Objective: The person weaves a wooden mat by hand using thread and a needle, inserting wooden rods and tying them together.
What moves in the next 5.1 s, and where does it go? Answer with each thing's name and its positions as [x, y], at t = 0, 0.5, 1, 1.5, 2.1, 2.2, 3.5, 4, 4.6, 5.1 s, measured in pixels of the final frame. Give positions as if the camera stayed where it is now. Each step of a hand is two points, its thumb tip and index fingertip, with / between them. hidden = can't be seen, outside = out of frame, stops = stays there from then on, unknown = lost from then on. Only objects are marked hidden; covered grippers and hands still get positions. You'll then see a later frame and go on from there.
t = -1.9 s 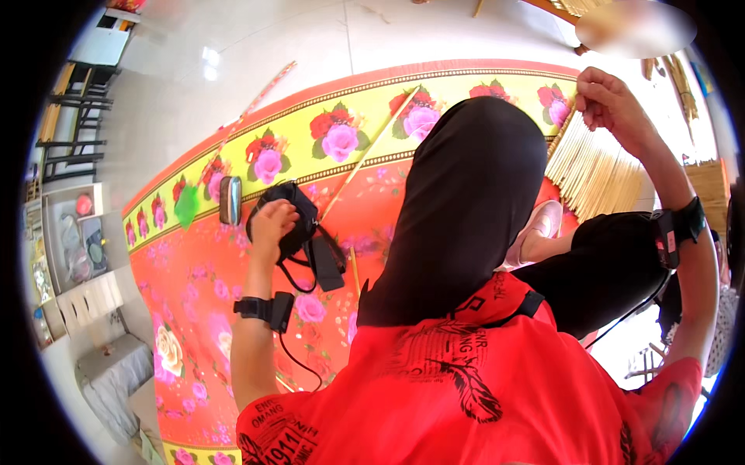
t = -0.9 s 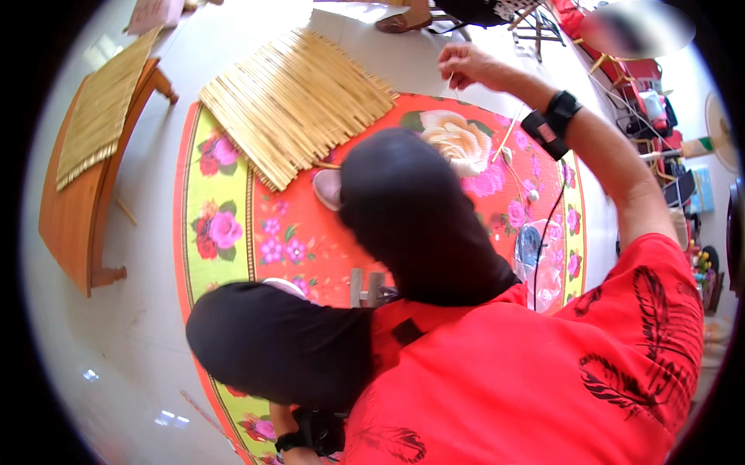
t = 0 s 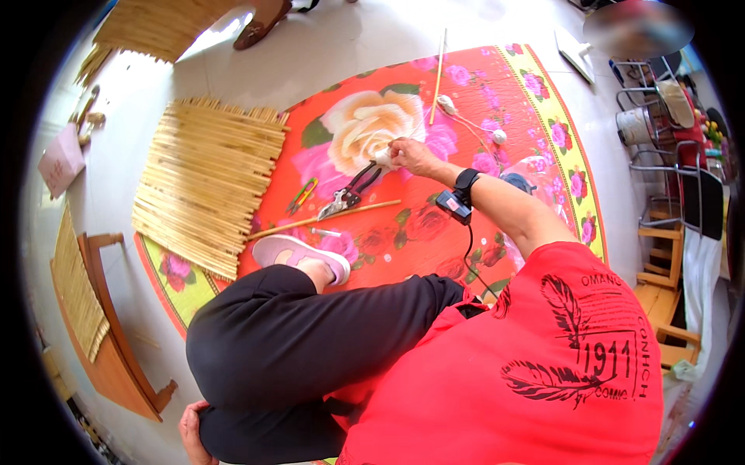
small ball of white thread: [499, 136] [493, 132] [487, 128] [476, 129] [355, 154] [301, 201] [135, 440] [127, 440] [122, 431] [89, 290]
right hand: [395, 163]/[396, 159] [486, 128]/[491, 128] [486, 129]/[488, 129] [465, 135]/[466, 136] [364, 133]/[356, 137] [323, 155]/[317, 161] [129, 374]/[135, 372] [119, 370]/[126, 372] [106, 357]/[118, 365] [87, 213]/[91, 223]

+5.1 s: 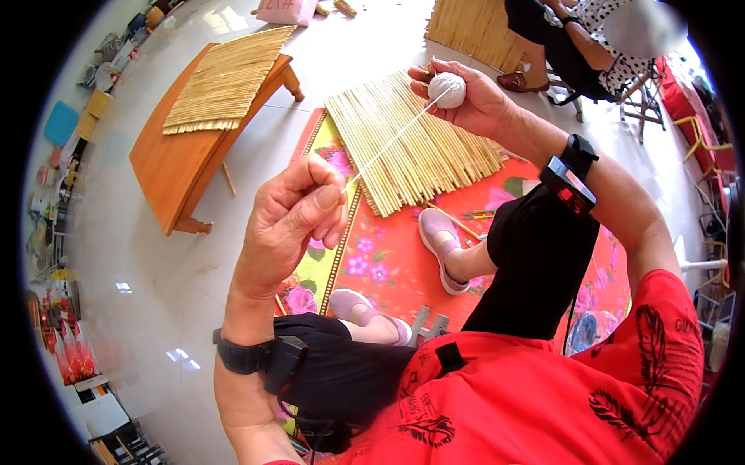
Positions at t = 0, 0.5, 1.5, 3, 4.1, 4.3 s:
left hand: [333, 187]/[340, 194] [436, 212]/[429, 220] [278, 204]/[275, 195] [277, 175]/[292, 168] [285, 182]/[290, 191] [281, 173]/[285, 179]
right hand: [440, 61]/[431, 67] [486, 194]/[482, 197] [296, 198]/[297, 199] [298, 137]/[304, 154] [400, 362]/[405, 365] [399, 394]/[400, 403]

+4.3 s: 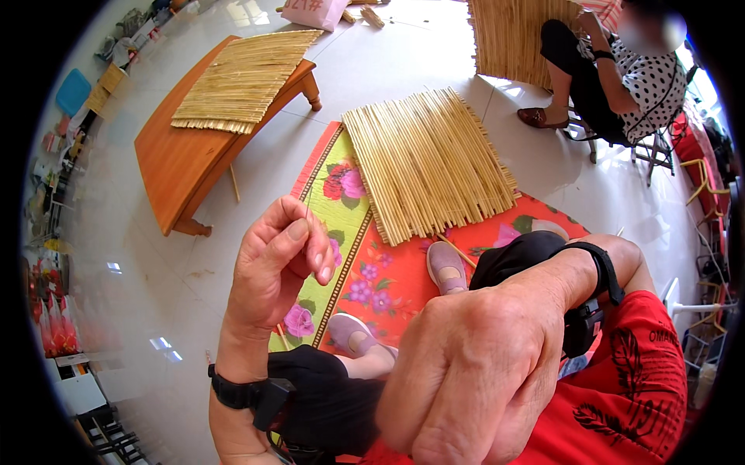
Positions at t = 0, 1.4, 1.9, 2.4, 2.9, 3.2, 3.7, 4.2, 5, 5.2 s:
thin metal needle: [310, 207] hidden hidden hidden [328, 215] [316, 218] [319, 216] stops
left hand: [305, 219]/[308, 225] [317, 229]/[311, 193] [300, 222]/[301, 227] [277, 217]/[294, 213] [319, 226]/[323, 227] [319, 231]/[322, 226] [327, 233]/[330, 224] [332, 237]/[333, 227] stops
right hand: outside [336, 207]/[335, 214] [322, 217]/[328, 237] [328, 206]/[329, 219] [334, 198]/[339, 211] [340, 212]/[342, 216] [341, 221]/[345, 221] [343, 221]/[347, 224] stops

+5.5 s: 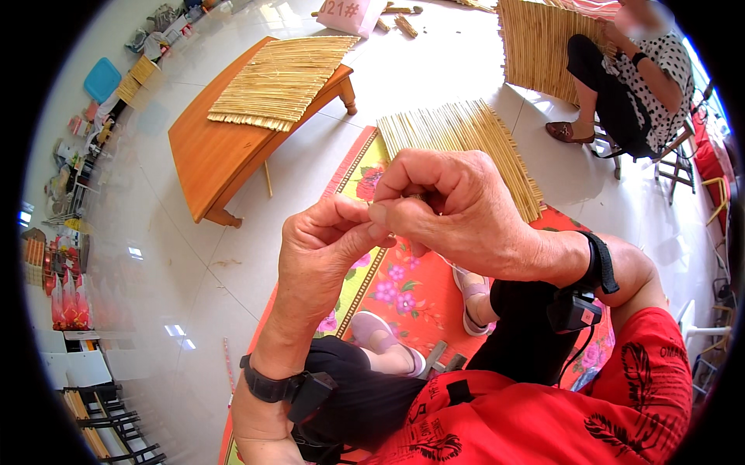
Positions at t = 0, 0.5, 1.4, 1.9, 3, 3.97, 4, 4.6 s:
left hand: [380, 227]/[381, 215] [379, 226]/[380, 215] [363, 217]/[359, 195] [344, 221]/[352, 208] [207, 216]/[214, 212] [219, 225]/[225, 225] [219, 225]/[224, 225] [218, 237]/[223, 237]
right hand: [389, 208]/[390, 213] [382, 208]/[385, 208] [378, 219]/[385, 233] [375, 222]/[383, 238] [431, 282]/[394, 265] [441, 108]/[436, 121] [440, 107]/[434, 120] [516, 61]/[495, 73]

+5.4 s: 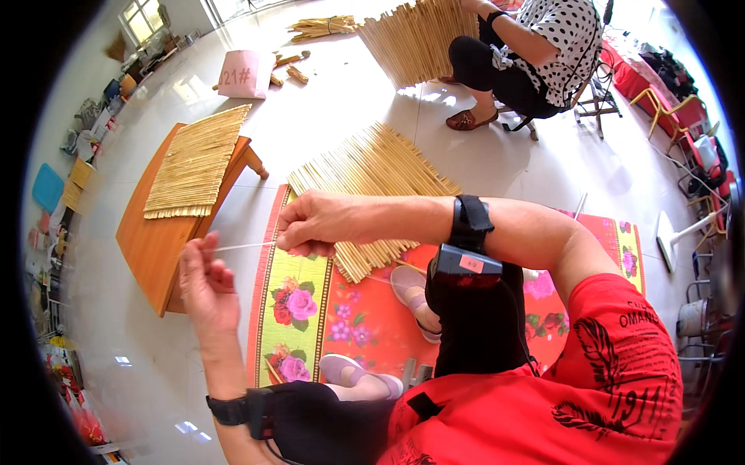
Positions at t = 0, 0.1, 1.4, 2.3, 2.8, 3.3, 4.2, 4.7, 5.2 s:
left hand: [189, 248]/[196, 242] [170, 265]/[176, 258] [132, 389]/[134, 384] [130, 382]/[134, 380] [158, 457]/[153, 452] [155, 427]/[157, 423] [179, 284]/[196, 276] [138, 336]/[144, 332] [152, 388]/[156, 388]
right hand: [280, 243]/[294, 251] [293, 241]/[308, 248] [516, 189]/[519, 193] [497, 94]/[495, 95] [488, 73]/[487, 75] [404, 57]/[402, 59] [277, 179]/[276, 177] [476, 88]/[473, 84] [553, 133]/[547, 123]

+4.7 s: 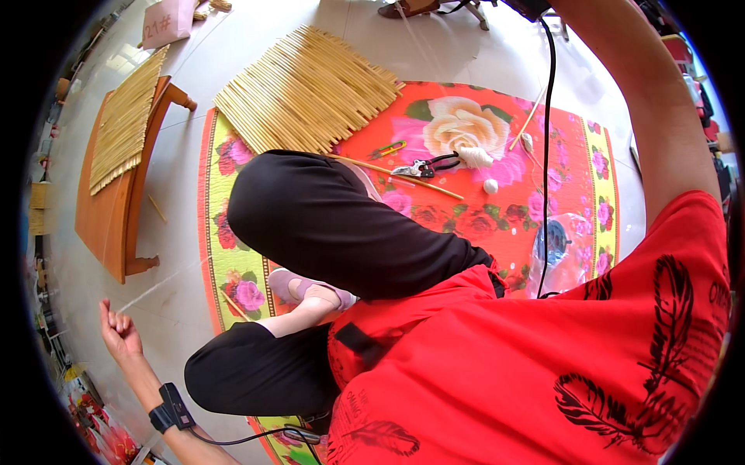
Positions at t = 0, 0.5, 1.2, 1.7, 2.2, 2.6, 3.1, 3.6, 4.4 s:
left hand: [99, 306]/[103, 299] [130, 357]/[134, 355] [148, 234]/[160, 238] [121, 301]/[125, 295] [149, 385]/[153, 390] [185, 452]/[189, 454] [134, 363]/[137, 360] [117, 273]/[125, 269] [93, 311]/[100, 309]
right hand: outside outside [166, 194]/[157, 182] [211, 142]/[222, 147] [266, 53]/[274, 59] [325, 24]/[332, 28] [256, 68]/[264, 71] [352, 26]/[350, 23] [400, 159]/[401, 150]

